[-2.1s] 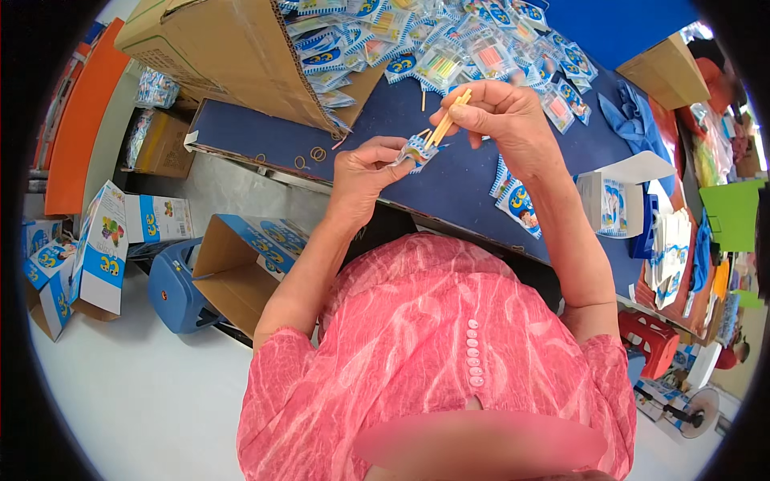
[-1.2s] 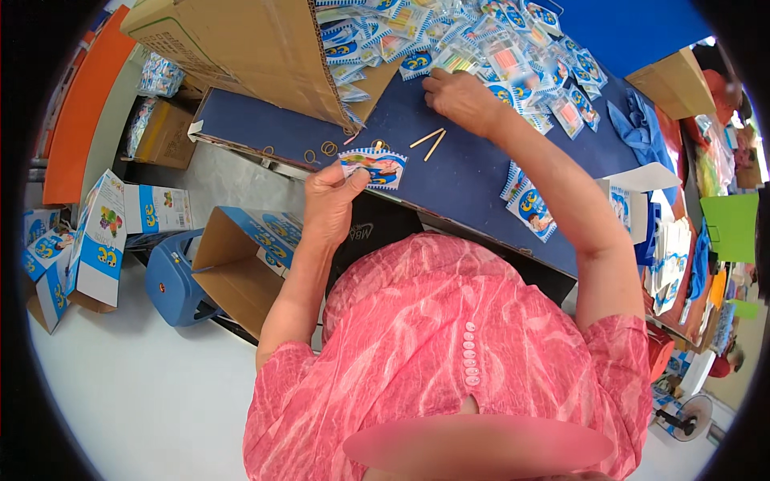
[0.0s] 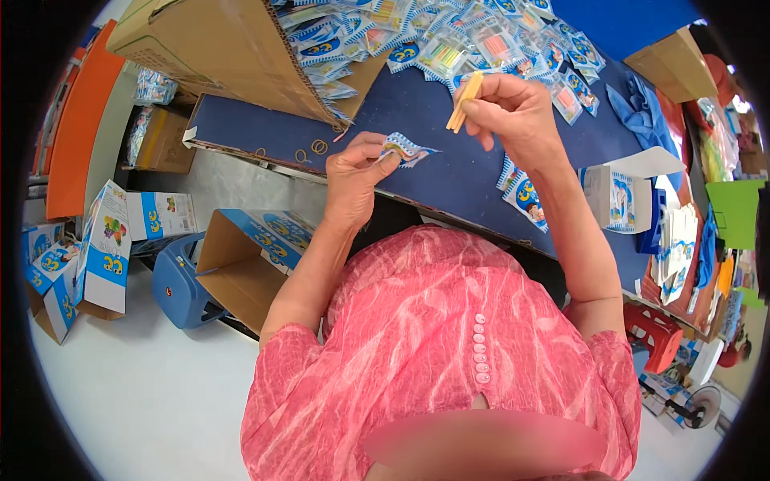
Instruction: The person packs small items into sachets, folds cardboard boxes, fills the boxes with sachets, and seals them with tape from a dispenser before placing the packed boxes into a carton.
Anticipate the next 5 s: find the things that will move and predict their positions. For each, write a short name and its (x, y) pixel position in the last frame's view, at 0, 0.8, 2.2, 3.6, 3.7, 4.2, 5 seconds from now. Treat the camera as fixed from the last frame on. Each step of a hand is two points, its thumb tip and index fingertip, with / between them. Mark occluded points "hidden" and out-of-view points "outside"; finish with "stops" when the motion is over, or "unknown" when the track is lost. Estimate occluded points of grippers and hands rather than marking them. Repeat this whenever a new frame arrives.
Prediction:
open blue-and-white candy sachet: (407, 150) (423, 152) (405, 150) (415, 148) (410, 145) (392, 135) (389, 134)
bunch of yellow candy sticks: (464, 102) (437, 128) hidden hidden hidden hidden hidden
left hand: (397, 159)/(394, 149) (421, 161)/(423, 149) (401, 155)/(405, 142) (396, 143)/(407, 138) (390, 140)/(403, 136) (375, 135)/(382, 129) (388, 138)/(384, 119)
right hand: (463, 103)/(457, 101) (438, 143)/(431, 126) (400, 66)/(394, 57) (420, 79)/(418, 71) (409, 75)/(402, 66) (494, 72)/(485, 56) (460, 84)/(444, 73)

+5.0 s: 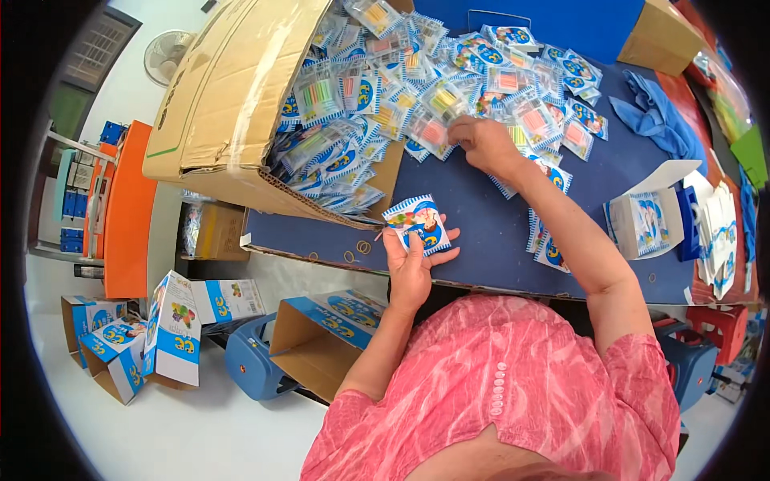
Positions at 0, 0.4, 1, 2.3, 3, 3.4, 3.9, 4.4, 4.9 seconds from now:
open blue-and-white candy sachet: (417, 225) (455, 252) (469, 259) (450, 233) (448, 233) (450, 240) (513, 242) (502, 232) (509, 241)
single yellow candy stick: hidden (416, 232) (433, 202) (458, 214) hidden hidden hidden hidden hidden
pink candy stick: hidden hidden hidden hidden hidden hidden hidden (647, 204) (632, 211)
small white box of sachets: (644, 224) (644, 224) (644, 224) (644, 224) (644, 224) (644, 224) (645, 221) (608, 197) (608, 197)
left hand: (416, 231)/(411, 210) (444, 251)/(453, 244) (457, 264)/(468, 255) (439, 239)/(441, 229) (440, 241)/(441, 229) (447, 248)/(449, 231) (512, 246)/(519, 240) (503, 236)/(509, 233) (508, 238)/(514, 237)
right hand: (473, 153)/(456, 145) (438, 164)/(434, 153) (439, 204)/(439, 193) (467, 204)/(468, 195) (459, 211)/(455, 205) (462, 235)/(457, 222) (660, 227)/(679, 218) (658, 160)/(657, 159) (653, 203)/(653, 203)

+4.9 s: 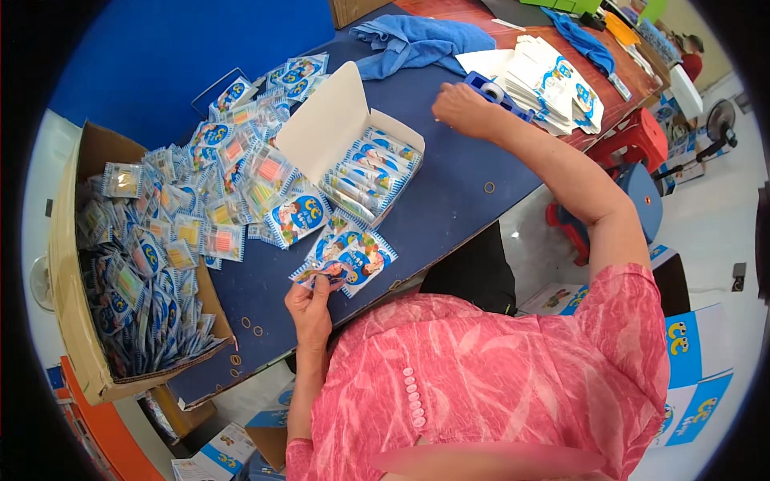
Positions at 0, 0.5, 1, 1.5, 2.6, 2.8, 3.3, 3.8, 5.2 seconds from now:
open blue-and-white candy sachet: (322, 274) (341, 264) (332, 258) (338, 251) (340, 253) (363, 268) (369, 261) (590, 157) (586, 148)
pink candy stick: (429, 146) (396, 182) (345, 241) (349, 229) hidden hidden hidden hidden hidden
left hand: (317, 274)/(325, 267) (331, 267)/(337, 256) (331, 268)/(329, 254) (335, 269)/(335, 255) (352, 271)/(347, 252) (329, 271)/(323, 256) (337, 268)/(341, 255) (368, 271)/(370, 260) (448, 31)/outside
right hand: (450, 118)/(450, 118) (452, 112)/(453, 112) (343, 246)/(339, 243) (345, 236)/(343, 233) (346, 251)/(324, 220) (380, 263)/(359, 218) (386, 274)/(365, 232) (596, 164)/(600, 153) (588, 157)/(592, 151)

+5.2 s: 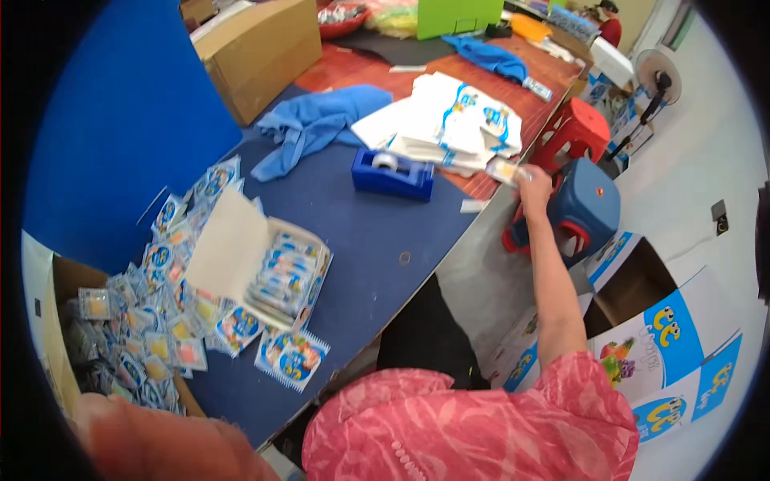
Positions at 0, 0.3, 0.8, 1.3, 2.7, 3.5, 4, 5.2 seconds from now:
open blue-and-white candy sachet: (507, 172) (499, 176) (485, 187) stops
small white box of sachets: (286, 275) (286, 275) (284, 279) (286, 230) stops
stack of blue-and-white sachets: (291, 356) (291, 356) (291, 356) (298, 353) (276, 374) (283, 366) stops
sachet of pink candy sticks: hidden hidden hidden (235, 260) (235, 260) (235, 260) (235, 260) (263, 321)
left hand: (143, 305)/(122, 199) (102, 380)/(67, 293) (278, 346)/(226, 321) (309, 372)/(264, 347) (266, 375)/(249, 371) (297, 380)/(275, 369) (301, 382)/(279, 369) (295, 375)/(260, 359)
right hand: (512, 180)/(515, 172) (507, 173)/(512, 163) (321, 234)/(326, 228) (316, 273)/(305, 248) (255, 321)/(250, 312) (243, 330)/(227, 325) (256, 312)/(239, 314) (278, 291)/(287, 283)

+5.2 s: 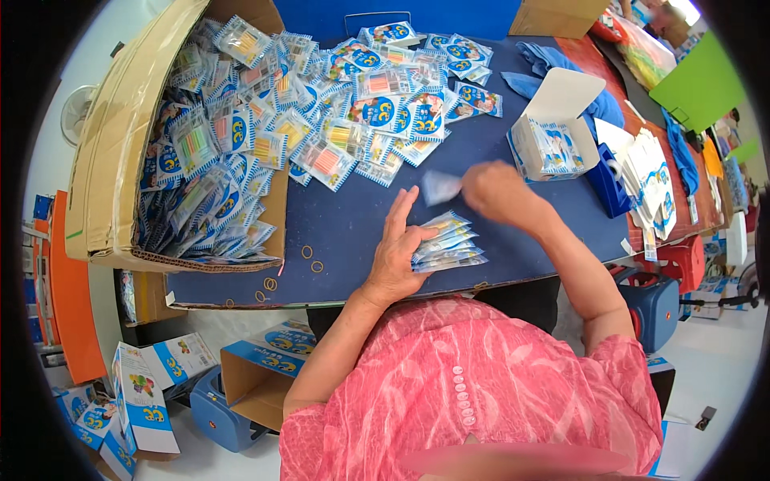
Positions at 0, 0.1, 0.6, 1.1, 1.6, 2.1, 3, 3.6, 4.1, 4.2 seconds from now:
sachet of pink candy sticks: (440, 186) (439, 223) (453, 222) hidden hidden hidden hidden hidden hidden hidden
right hand: (473, 175)/(484, 177) (443, 213)/(454, 218) (464, 140)/(473, 145) (406, 135)/(403, 112) (401, 122)/(391, 106) (407, 141)/(412, 131) (398, 115)/(389, 102) (399, 107)/(386, 96) (397, 114)/(395, 106) (396, 108)/(399, 101)

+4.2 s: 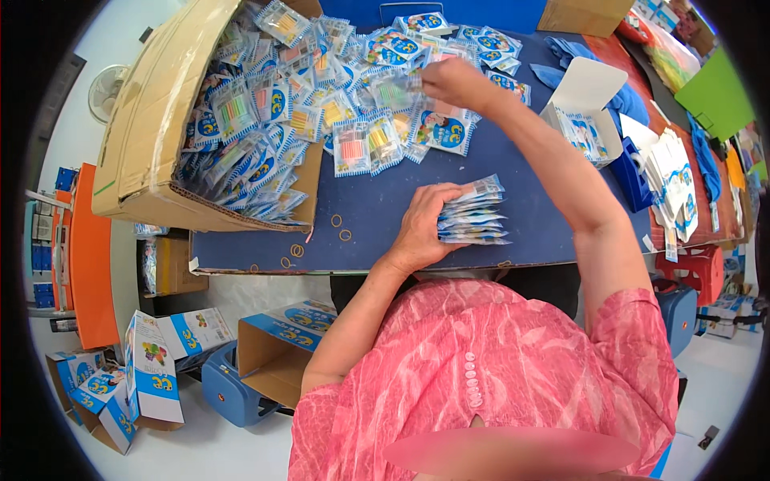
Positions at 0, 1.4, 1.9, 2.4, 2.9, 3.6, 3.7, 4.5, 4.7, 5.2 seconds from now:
small white box of sachets: (582, 136) (578, 141) (576, 146) (577, 149) (580, 150) (564, 153) (560, 150) (561, 156) (558, 156) (567, 158)
stack of blue-and-white sachets: (472, 214) (603, 189) (575, 132) (565, 138) (577, 146) (555, 142) (550, 139) (554, 146) stops
left hand: (468, 240)/(462, 193) (558, 165)/(539, 87) (568, 183)/(535, 103) (565, 187)/(540, 109) (577, 190)/(585, 151) (573, 208)/(582, 155) (570, 210)/(578, 160) (566, 204)/(576, 150) (565, 208)/(572, 158) (555, 201)/(573, 165)
right hand: (424, 90)/(426, 84) (599, 203)/(602, 175) (577, 147)/(596, 132) (563, 153)/(582, 120) (593, 136)/(596, 125) (585, 157)/(589, 139) (576, 159)/(583, 136) (560, 168)/(575, 140) (563, 168)/(575, 140) (620, 129)/(589, 112)

